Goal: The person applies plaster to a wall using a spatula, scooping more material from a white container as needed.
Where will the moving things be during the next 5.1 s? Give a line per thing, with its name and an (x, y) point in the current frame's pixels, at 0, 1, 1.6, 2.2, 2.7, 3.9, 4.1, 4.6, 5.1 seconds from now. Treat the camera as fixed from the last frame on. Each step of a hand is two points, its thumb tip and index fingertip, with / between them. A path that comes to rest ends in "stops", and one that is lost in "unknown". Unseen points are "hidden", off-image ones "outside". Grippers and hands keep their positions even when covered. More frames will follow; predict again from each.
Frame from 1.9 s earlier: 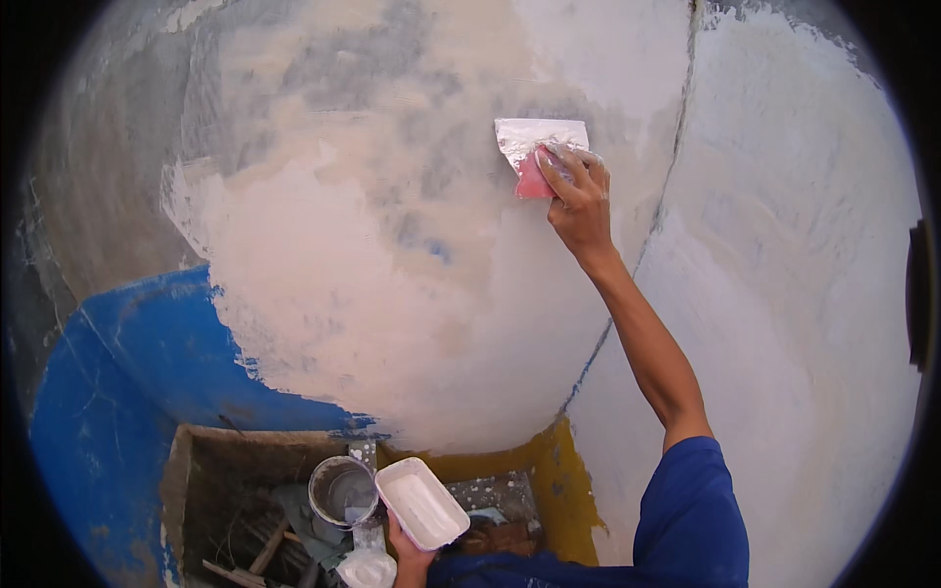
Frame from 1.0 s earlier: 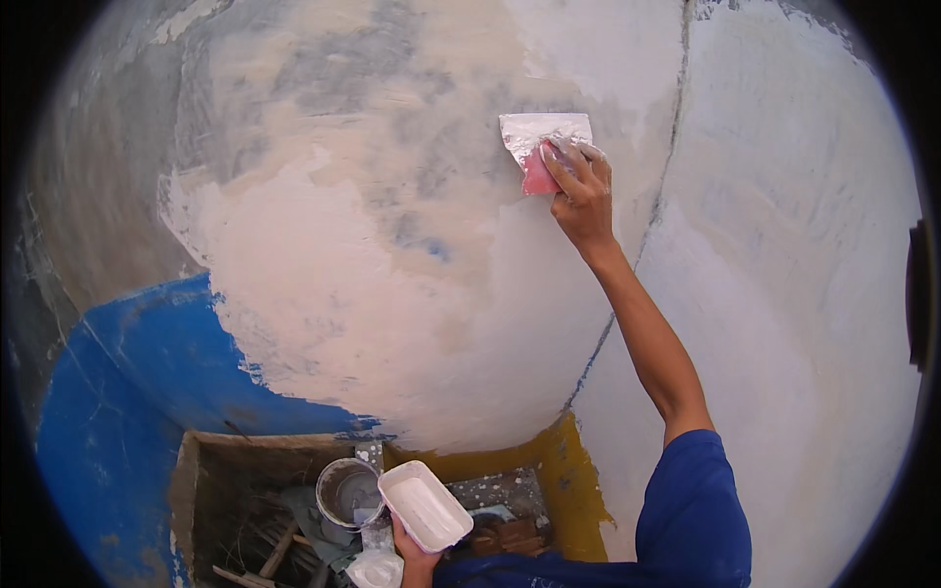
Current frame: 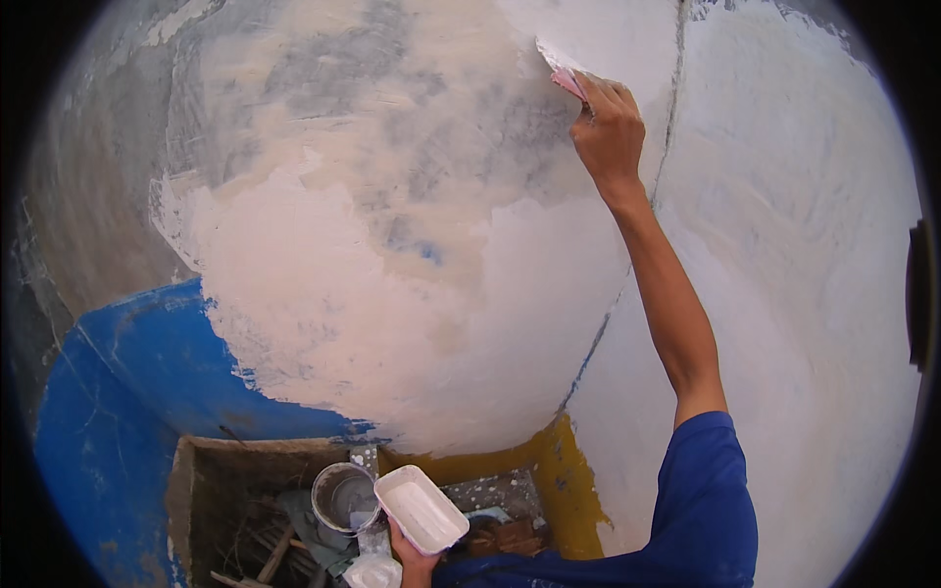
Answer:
pink plaster spatula: (566, 71) (508, 34) (538, 125) (551, 128) (593, 118) (485, 119) (656, 114) (622, 175) (610, 184)
right hand: (586, 110)/(568, 77) (554, 52)/(523, 32) (579, 136)/(559, 112) (559, 169)/(547, 134) (591, 143)/(590, 111) (517, 154)/(506, 122) (641, 135)/(641, 111) (614, 200)/(614, 171) (604, 220)/(604, 190)

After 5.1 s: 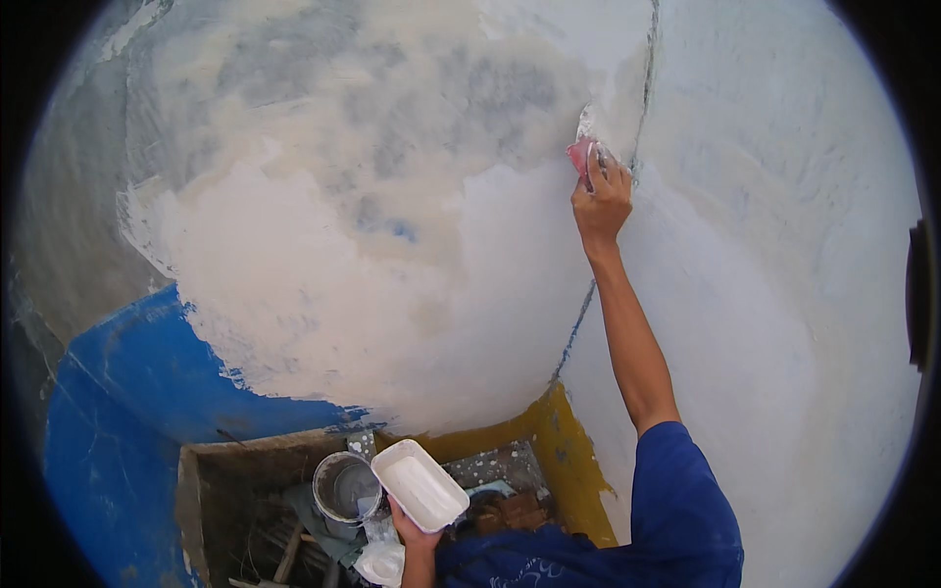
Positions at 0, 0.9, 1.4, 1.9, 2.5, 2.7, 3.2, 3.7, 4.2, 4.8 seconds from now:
pink plaster spatula: (588, 146) (525, 342) (422, 461) (409, 482) (413, 475) (417, 467) (472, 442) (572, 127) (577, 123) (540, 112)
white rectangular plaster container: (419, 485) (426, 465) (416, 468) (414, 471) (414, 470) (421, 471) (446, 470) (438, 471) (428, 474) (428, 476)
left hand: (387, 494)/(409, 473) (386, 477)/(412, 452) (372, 480)/(396, 451) (378, 485)/(393, 459) (376, 483)/(395, 456) (376, 481)/(400, 453) (400, 477)/(425, 459) (399, 477)/(422, 457) (387, 484)/(410, 462) (388, 485)/(411, 464)
right hand: (584, 183)/(582, 151) (529, 354)/(529, 339) (436, 475)/(427, 449) (427, 495)/(417, 472) (427, 489)/(419, 469) (429, 479)/(424, 463) (484, 433)/(466, 421) (566, 156)/(568, 131) (574, 147)/(574, 117) (547, 160)/(530, 125)

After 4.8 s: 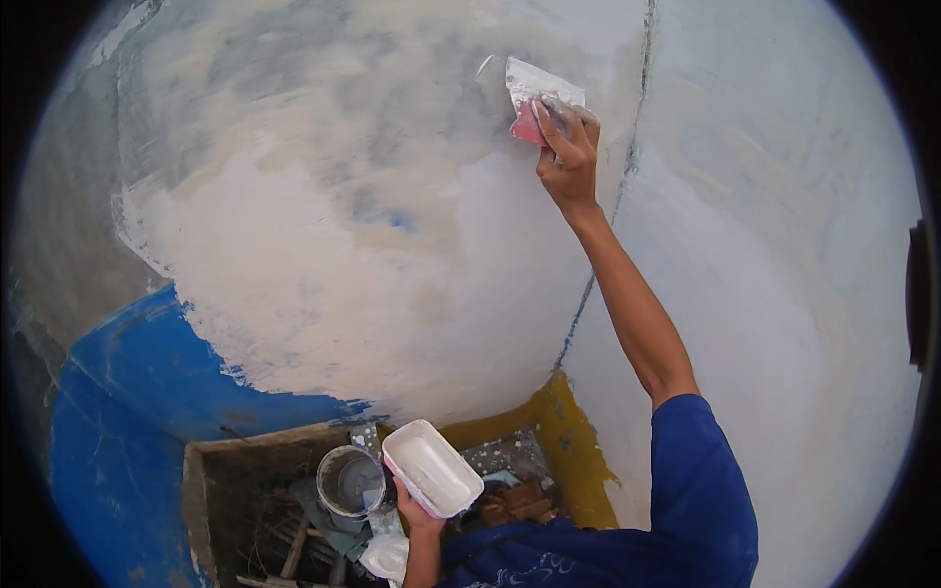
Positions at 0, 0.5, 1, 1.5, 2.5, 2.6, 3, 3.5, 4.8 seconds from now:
pink plaster spatula: (540, 98) (596, 53) (590, 48) (539, 103) (561, 88) (570, 29) (536, 131) (583, 71) (591, 53)
right hand: (548, 148)/(529, 112) (614, 85)/(599, 56) (608, 91)/(594, 60) (553, 156)/(531, 125) (588, 119)/(568, 89) (592, 77)/(572, 43) (562, 163)/(539, 135) (596, 95)/(584, 66) (609, 88)/(595, 56)

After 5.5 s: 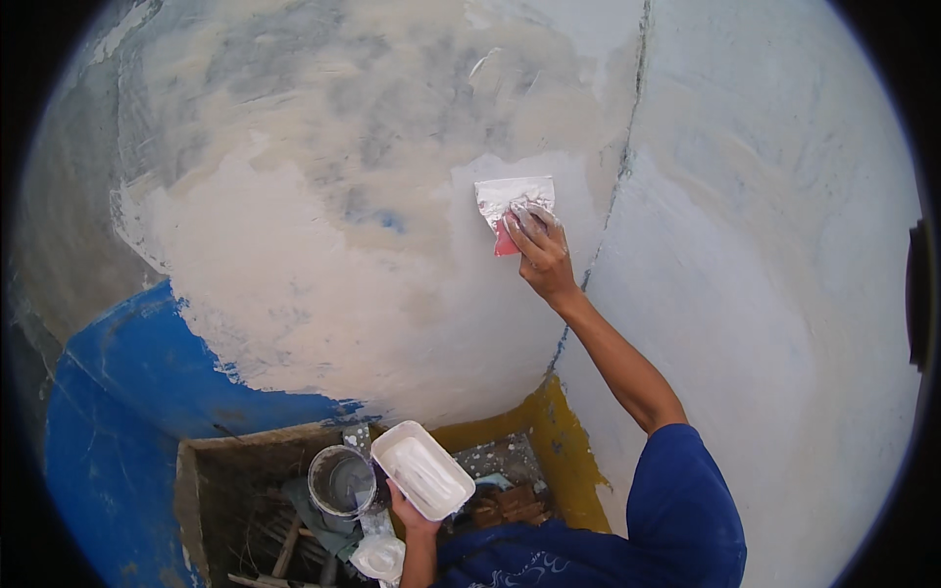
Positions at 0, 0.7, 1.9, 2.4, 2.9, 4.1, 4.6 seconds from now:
pink plaster spatula: (513, 210) (536, 213) (573, 146) (622, 60) (595, 115) (562, 104) (588, 108)
right hand: (536, 230)/(514, 206) (564, 230)/(539, 206) (594, 177)/(579, 145) (636, 93)/(623, 57) (618, 147)/(598, 112) (564, 137)/(559, 103) (607, 127)/(603, 102)

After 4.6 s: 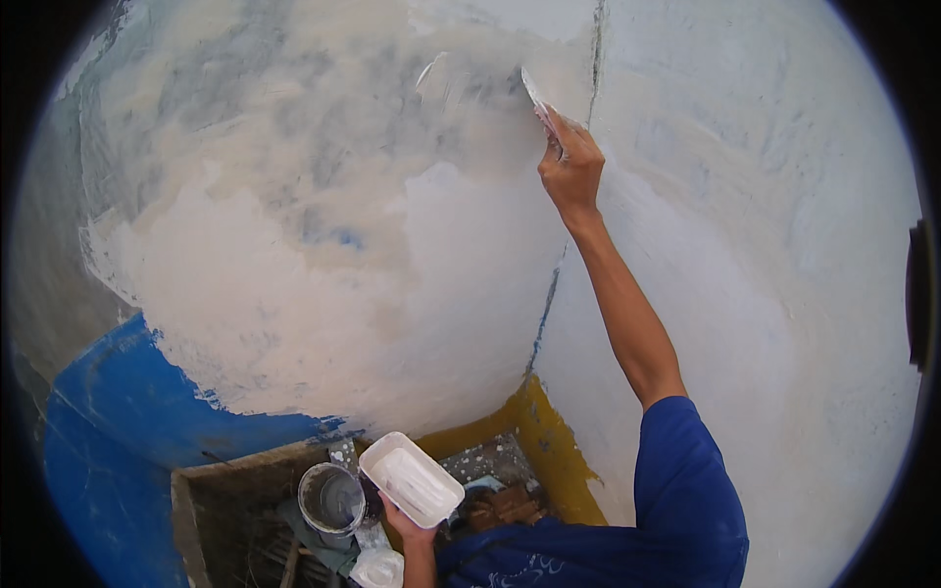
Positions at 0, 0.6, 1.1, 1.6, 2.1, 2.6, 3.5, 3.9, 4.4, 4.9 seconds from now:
pink plaster spatula: (540, 106) (584, 98) (578, 128) (582, 106) (496, 124) (539, 113) (548, 148) (577, 126) (515, 175) (561, 183)
right hand: (561, 123)/(555, 98) (575, 120)/(581, 94) (563, 149)/(574, 121) (571, 129)/(573, 105) (504, 159)/(502, 127) (545, 143)/(540, 113) (534, 180)/(538, 150) (568, 155)/(569, 129) (512, 208)/(512, 178) (547, 205)/(557, 181)

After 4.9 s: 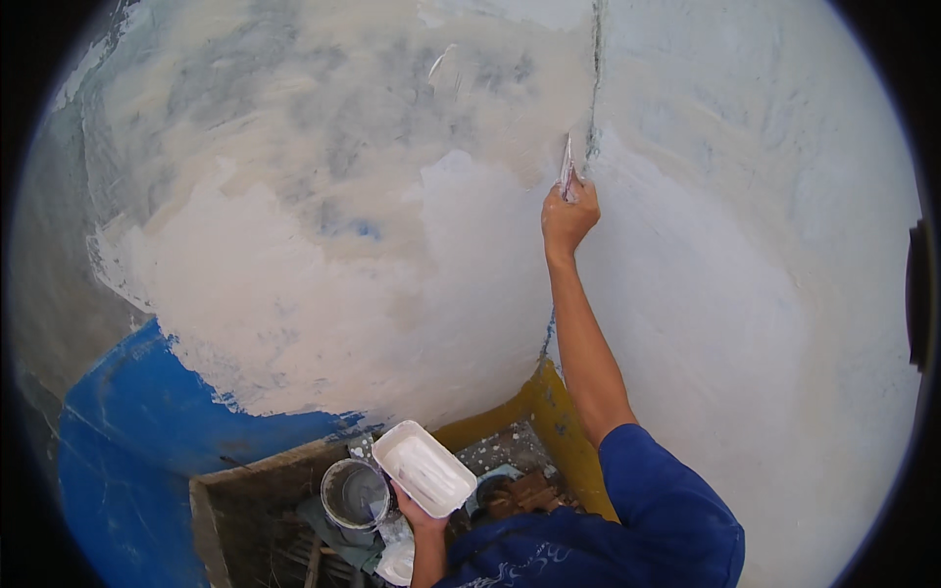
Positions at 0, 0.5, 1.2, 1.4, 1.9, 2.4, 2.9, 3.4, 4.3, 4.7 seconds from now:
pink plaster spatula: (568, 168) (532, 152) (474, 163) (419, 195) (457, 197) (399, 218) (588, 126) (578, 150) (506, 104) (594, 96)
right hand: (555, 189)/(563, 166) (509, 178)/(511, 147) (477, 195)/(476, 160) (439, 226)/(428, 191) (462, 218)/(460, 194) (431, 229)/(427, 202) (587, 149)/(591, 129) (567, 174)/(572, 153) (506, 134)/(511, 100) (569, 115)/(575, 93)

